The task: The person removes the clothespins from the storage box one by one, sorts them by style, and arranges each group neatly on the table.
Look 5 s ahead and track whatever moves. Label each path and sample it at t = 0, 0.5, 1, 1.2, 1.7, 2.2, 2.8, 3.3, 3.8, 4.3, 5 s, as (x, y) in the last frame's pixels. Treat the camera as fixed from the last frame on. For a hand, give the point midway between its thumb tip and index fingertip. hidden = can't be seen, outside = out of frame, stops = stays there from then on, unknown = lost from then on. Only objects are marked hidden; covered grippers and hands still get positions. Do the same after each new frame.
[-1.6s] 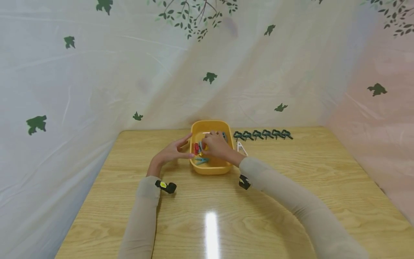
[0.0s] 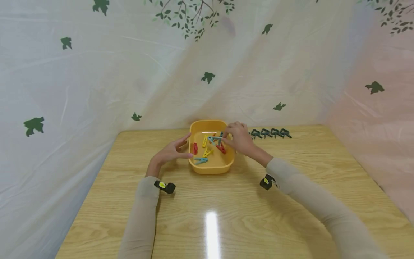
large light blue clothespin: (214, 139) (226, 136) (239, 137) (245, 137) (250, 144) (249, 145) stops
right hand: (223, 140) (237, 137) (250, 137) (256, 139) (259, 145) (258, 147) (258, 153) (256, 154) (255, 154) (244, 141) (223, 140)

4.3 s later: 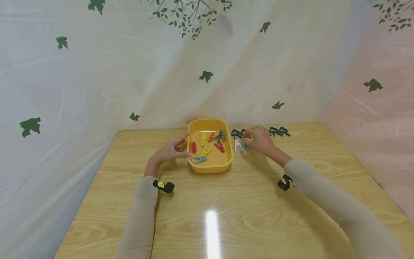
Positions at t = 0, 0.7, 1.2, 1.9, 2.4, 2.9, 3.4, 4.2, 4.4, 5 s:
dark blue clothespin: (221, 135) (221, 135) (218, 138) (217, 141) (217, 138) (220, 135) (238, 133) (259, 142) (257, 143) (255, 144)
right hand: (242, 140) (221, 139) (218, 139) (216, 140) (218, 136) (222, 133) (242, 129) (263, 140) (263, 143) (262, 147)

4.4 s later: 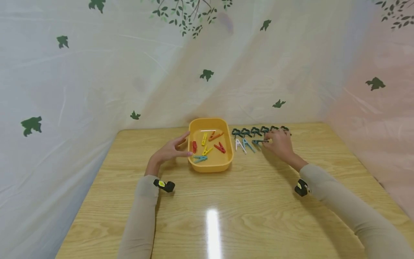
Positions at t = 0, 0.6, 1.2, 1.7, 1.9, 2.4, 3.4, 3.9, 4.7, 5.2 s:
right hand: (264, 142) (263, 146) (259, 148) (257, 144) (252, 139) (227, 130) (214, 136) (215, 137) (214, 136) (222, 130)

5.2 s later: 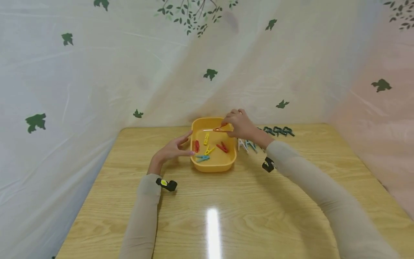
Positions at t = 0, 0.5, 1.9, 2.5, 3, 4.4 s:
orange clothespin: (221, 129) (246, 128) (268, 141) (267, 142) hidden (267, 142)
right hand: (225, 130) (250, 130) (269, 143) (267, 142) (237, 138) (212, 147)

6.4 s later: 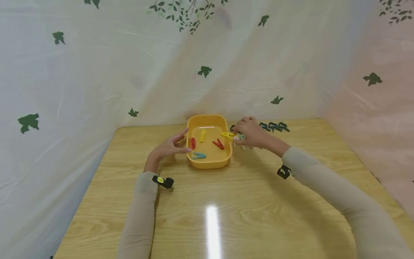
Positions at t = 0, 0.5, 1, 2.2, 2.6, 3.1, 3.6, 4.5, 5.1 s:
yellow clothespin: (228, 135) (241, 142) (243, 151) (239, 155) stops
red clothespin: (219, 144) (219, 144) (219, 144) (219, 144) (219, 144) (218, 144) (216, 143) (225, 135) (250, 143)
right hand: (234, 139) (247, 146) (249, 154) (228, 140) (214, 140) (216, 143) (213, 141) (224, 137) (249, 146)

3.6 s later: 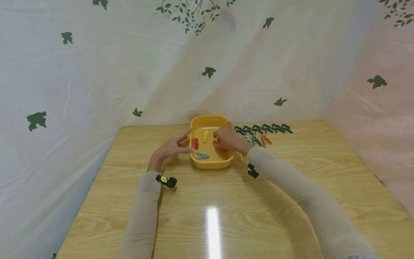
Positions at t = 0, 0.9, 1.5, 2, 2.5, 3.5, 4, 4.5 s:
red clothespin: (219, 144) (229, 135) (254, 144) (255, 152) (252, 155) stops
right hand: (217, 142) (227, 138) (253, 147) (255, 155) (253, 158) (214, 145) (199, 154) (197, 157)

